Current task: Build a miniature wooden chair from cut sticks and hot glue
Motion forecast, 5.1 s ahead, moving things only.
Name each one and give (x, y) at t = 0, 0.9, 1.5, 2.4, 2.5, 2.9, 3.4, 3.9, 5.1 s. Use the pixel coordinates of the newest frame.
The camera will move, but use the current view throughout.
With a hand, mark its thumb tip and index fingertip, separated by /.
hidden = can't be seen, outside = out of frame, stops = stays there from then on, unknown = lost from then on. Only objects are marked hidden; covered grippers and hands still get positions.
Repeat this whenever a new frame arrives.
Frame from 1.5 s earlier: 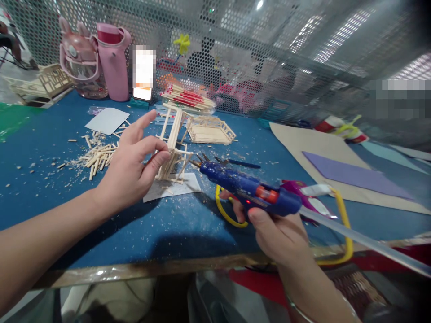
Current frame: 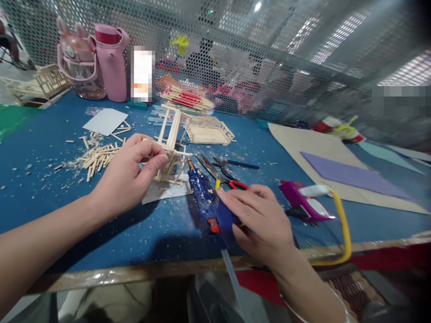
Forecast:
blue hot glue gun: (209, 206) (218, 125) (217, 129) stops
left hand: (163, 155)/(163, 164) (163, 155)/(164, 159) (175, 170)/(173, 170) (165, 158)/(170, 141) (163, 158)/(169, 141) (163, 158)/(167, 144) (164, 159)/(168, 146) (165, 161)/(171, 147) (156, 138)/(155, 135)
right hand: (229, 209)/(213, 190) (222, 132)/(223, 122) (190, 166)/(186, 165) (192, 161)/(193, 166) (191, 161)/(192, 166) (187, 160)/(188, 166) (186, 158)/(194, 166) (196, 163)/(196, 164) (191, 136)/(184, 136)

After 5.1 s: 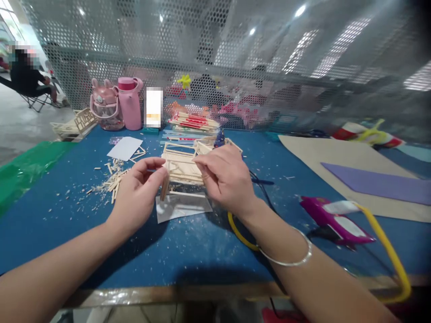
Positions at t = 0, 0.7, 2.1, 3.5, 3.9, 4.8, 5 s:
miniature wooden stick chair: (184, 170) (183, 171) (186, 172) (186, 169) (177, 155) (185, 177) (185, 178)
left hand: (170, 168)/(168, 164) (178, 180)/(174, 176) (178, 180)/(173, 176) (166, 163)/(163, 162) (155, 155)/(153, 156) (175, 181)/(175, 178) (175, 182)/(174, 180)
right hand: (199, 164)/(192, 164) (193, 177)/(183, 169) (202, 175)/(198, 168) (245, 146)/(239, 145) (207, 195)/(202, 201) (185, 170)/(179, 175) (185, 173)/(181, 177)

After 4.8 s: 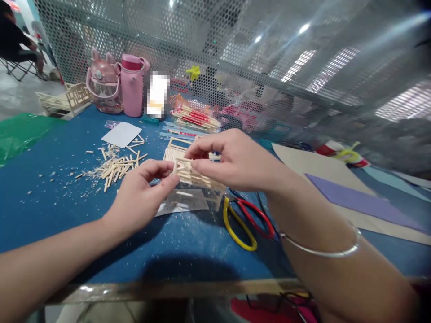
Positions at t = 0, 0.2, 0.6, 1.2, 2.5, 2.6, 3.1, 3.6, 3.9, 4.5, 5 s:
miniature wooden stick chair: (193, 170) (192, 171) (193, 172) (189, 172) (195, 170) (194, 164) (200, 153) (169, 142) (165, 147) stops
left hand: (181, 173)/(180, 170) (182, 174)/(179, 173) (181, 175)/(179, 173) (180, 175)/(179, 173) (180, 170)/(176, 168) (178, 166)/(173, 165) (174, 176)/(173, 156) (179, 161)/(174, 161) (182, 166)/(175, 163) (180, 169)/(176, 165) (180, 171)/(179, 168)
right hand: (195, 163)/(186, 167) (193, 166)/(187, 170) (191, 156)/(189, 157) (189, 154)/(199, 163) (215, 137)/(229, 110) (217, 157)/(234, 136) (214, 126)/(205, 122) (220, 108)/(219, 76) (190, 197)/(185, 195) (190, 195)/(180, 182) (188, 192)/(178, 177)

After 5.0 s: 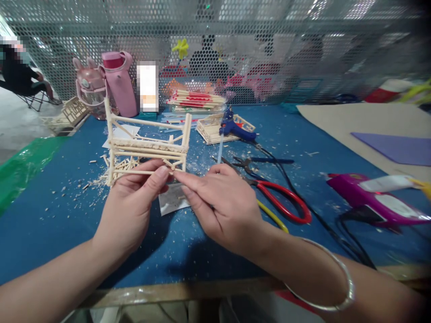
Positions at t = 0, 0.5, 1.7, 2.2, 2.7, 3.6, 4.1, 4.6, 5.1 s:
miniature wooden stick chair: (147, 145) (148, 147) (161, 153) (187, 131) (187, 130) (190, 132) (183, 134) (178, 146) (175, 148)
left hand: (169, 166)/(168, 162) (169, 166)/(167, 162) (180, 172)/(181, 172) (116, 156)/(115, 158) (74, 133)/(65, 134) (175, 165)/(178, 173) (185, 183)/(181, 168) (188, 181)/(185, 183) (183, 179)/(182, 183)
right hand: (184, 188)/(171, 172) (182, 175)/(184, 171) (199, 131)/(191, 131) (229, 113)/(220, 138) (228, 124)/(221, 140) (239, 124)/(216, 148) (235, 126)/(213, 149) (222, 139)/(205, 157) (220, 139)/(204, 160)

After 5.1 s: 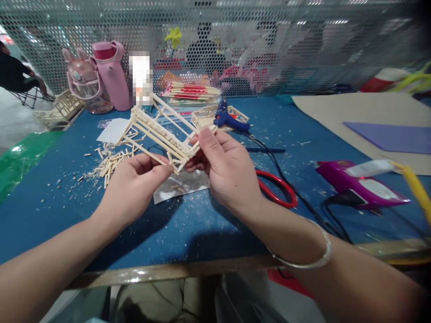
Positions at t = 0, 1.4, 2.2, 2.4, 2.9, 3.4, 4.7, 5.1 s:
miniature wooden stick chair: (164, 135) (193, 141) (187, 151) (187, 151) (182, 149) (171, 132) (171, 131) (165, 134)
short thin wooden stick: hidden hidden hidden hidden hidden hidden (250, 119) (240, 128)
left hand: (173, 165)/(173, 170) (167, 150)/(165, 147) (171, 160)/(176, 158) (174, 164)/(179, 158) (174, 165)/(181, 161) (142, 131)/(150, 130) (147, 139)/(152, 134) (152, 154)/(145, 140)
right hand: (204, 122)/(192, 146) (163, 171)/(160, 154) (195, 162)/(191, 154) (192, 160)/(185, 150) (195, 153)/(184, 150) (170, 193)/(183, 204) (230, 124)/(239, 126) (232, 118)/(233, 133)

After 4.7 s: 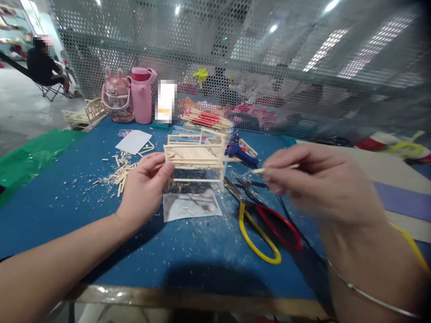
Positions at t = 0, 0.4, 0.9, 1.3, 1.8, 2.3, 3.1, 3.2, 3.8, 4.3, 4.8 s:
miniature wooden stick chair: (195, 158) (185, 157) (189, 158) (189, 158) (189, 158) (189, 158) (189, 158) (189, 158) (194, 153) (199, 168) (194, 169)
short thin wooden stick: (275, 169) (261, 170) (201, 207) (203, 189) (206, 172) (204, 183) (183, 193) (184, 194) hidden hidden hidden
left hand: (174, 161)/(177, 157) (170, 173)/(164, 158) (190, 190)/(193, 200) (151, 161)/(154, 167) (159, 157)/(158, 153) (184, 188)/(192, 183) (185, 195)/(174, 212) (184, 193)/(172, 213) (179, 175)/(174, 171) (182, 176)/(184, 176) (183, 182)/(186, 180)
right hand: (256, 168)/(263, 171) (255, 161)/(252, 172) (220, 217)/(206, 185) (239, 185)/(222, 175) (202, 180)/(201, 194) (195, 189)/(191, 201) (185, 200)/(184, 206) (183, 201)/(179, 202) (226, 154)/(217, 160) (235, 155)/(223, 162) (221, 178)/(207, 164)

